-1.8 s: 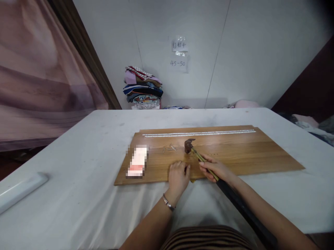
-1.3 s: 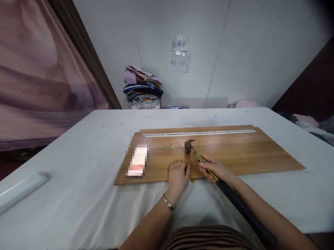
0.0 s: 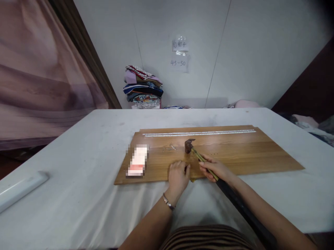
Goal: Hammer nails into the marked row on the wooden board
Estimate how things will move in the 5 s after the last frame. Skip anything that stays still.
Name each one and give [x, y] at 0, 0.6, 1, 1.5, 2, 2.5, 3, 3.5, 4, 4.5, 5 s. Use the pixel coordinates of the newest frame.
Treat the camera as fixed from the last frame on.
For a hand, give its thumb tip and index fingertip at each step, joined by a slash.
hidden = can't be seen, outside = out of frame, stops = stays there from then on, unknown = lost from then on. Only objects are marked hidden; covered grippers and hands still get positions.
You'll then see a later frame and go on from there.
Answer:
claw hammer with yellow and black handle: [218, 181] [218, 181] [218, 181] [218, 181] [214, 177] [168, 168] [163, 186] [168, 184] [165, 186] [165, 184] [166, 182]
left hand: [187, 166]/[187, 170] [187, 166]/[187, 170] [187, 166]/[187, 170] [187, 166]/[187, 170] [186, 159]/[187, 162] [176, 133]/[177, 137] [179, 154]/[178, 158] [185, 156]/[185, 161] [184, 155]/[182, 161] [185, 153]/[183, 158] [185, 153]/[183, 158]
right hand: [199, 163]/[194, 155] [199, 163]/[194, 155] [199, 164]/[193, 155] [199, 163]/[193, 155] [197, 159]/[192, 149] [176, 180]/[173, 158] [182, 200]/[173, 200] [184, 198]/[175, 198] stops

